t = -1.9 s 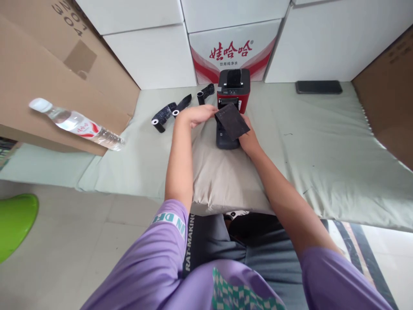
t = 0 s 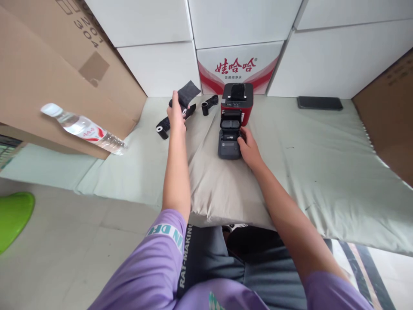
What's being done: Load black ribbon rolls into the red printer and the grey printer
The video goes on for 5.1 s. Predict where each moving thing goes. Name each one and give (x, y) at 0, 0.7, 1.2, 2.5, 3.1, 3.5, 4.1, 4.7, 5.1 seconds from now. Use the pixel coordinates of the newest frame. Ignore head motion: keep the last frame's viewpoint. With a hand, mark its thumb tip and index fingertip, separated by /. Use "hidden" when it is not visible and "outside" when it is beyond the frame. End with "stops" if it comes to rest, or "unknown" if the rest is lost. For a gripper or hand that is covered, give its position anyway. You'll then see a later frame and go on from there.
black ribbon roll: hidden (187, 105) (195, 105) (192, 110) (194, 113) stops
black ribbon roll: (187, 113) (187, 113) (187, 113) (187, 113) (187, 113) (187, 113) (180, 120) (171, 114) (204, 122)

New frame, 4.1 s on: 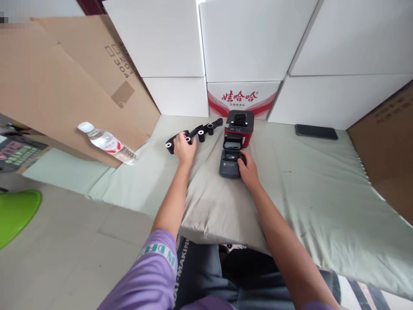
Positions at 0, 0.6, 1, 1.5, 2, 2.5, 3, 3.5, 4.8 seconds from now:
black ribbon roll: (188, 139) (181, 133) (209, 141) (231, 150) (234, 153) (235, 154) (234, 154) hidden hidden
left hand: (193, 139)/(187, 133) (187, 131)/(183, 132) (216, 137)/(216, 134) (232, 154)/(232, 147) (230, 151)/(235, 154) (234, 158)/(233, 159) (230, 155)/(230, 155) (221, 153)/(223, 138) (226, 148)/(229, 144)
right hand: (239, 159)/(238, 151) (239, 159)/(238, 150) (239, 158)/(237, 150) (238, 158)/(237, 151) (240, 156)/(241, 147) (245, 149)/(243, 139) (246, 149)/(242, 139) (249, 148)/(244, 140) (240, 154)/(241, 148)

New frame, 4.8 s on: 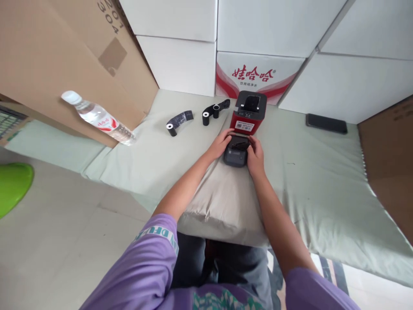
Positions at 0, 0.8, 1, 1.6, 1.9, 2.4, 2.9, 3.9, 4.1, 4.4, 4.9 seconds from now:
grey portable printer: (237, 151) (236, 151) (236, 152) (239, 149) (276, 134) (277, 130) (279, 133) stops
red printer with black lid: (248, 112) (248, 112) (248, 112) (248, 112) (248, 112) (248, 112) (248, 114) (239, 145) (240, 147) (243, 143) (243, 145)
left hand: (232, 135)/(235, 131) (228, 138)/(235, 132) (228, 139)/(236, 132) (226, 137)/(233, 131) (229, 136)/(235, 131) (230, 136)/(234, 131) (239, 133)/(232, 115) (242, 163)/(227, 129) (237, 158)/(226, 131) (231, 136)/(235, 121) (229, 138)/(234, 120)
right hand: (247, 143)/(248, 137) (248, 144)/(249, 145) (249, 147)/(248, 145) (224, 159)/(248, 140) (260, 143)/(293, 130) (264, 137)/(298, 127) (252, 124)/(269, 111) (241, 166)/(256, 149) (240, 165)/(255, 151) (202, 174)/(201, 175) (186, 171)/(186, 172)

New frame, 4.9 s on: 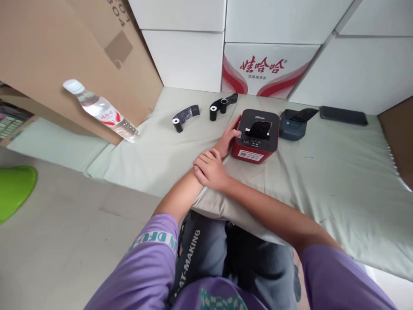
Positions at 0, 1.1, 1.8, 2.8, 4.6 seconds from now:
left hand: (240, 131)/(244, 112) (241, 129)/(244, 112) (236, 113)/(241, 113) (244, 102)/(243, 95) unknown
right hand: (195, 167)/(195, 168) (194, 167)/(194, 168) (205, 151)/(198, 158) (203, 153)/(196, 160) (198, 161)/(185, 159)

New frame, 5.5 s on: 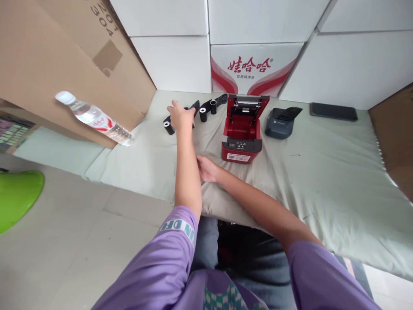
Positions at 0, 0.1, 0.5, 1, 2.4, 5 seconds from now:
black ribbon roll: (168, 127) (168, 125) (166, 118) (238, 126) (249, 133) (244, 133)
left hand: (195, 108)/(182, 109) (183, 104)/(175, 107) (166, 115)/(154, 108) (240, 112)/(258, 93) (238, 131)/(247, 130) (244, 146)/(244, 130)

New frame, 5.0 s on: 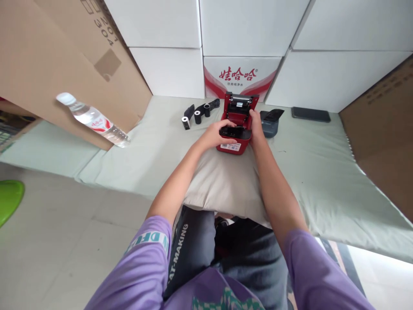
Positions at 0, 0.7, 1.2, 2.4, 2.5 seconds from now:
left hand: (236, 143)/(235, 130) (230, 134)/(228, 120) (229, 134)/(237, 127) (226, 128)/(229, 119) (222, 126)/(223, 115)
right hand: (249, 108)/(248, 109) (252, 113)/(251, 109) (256, 116)/(252, 111) (247, 120)/(246, 113) (248, 120)/(246, 114)

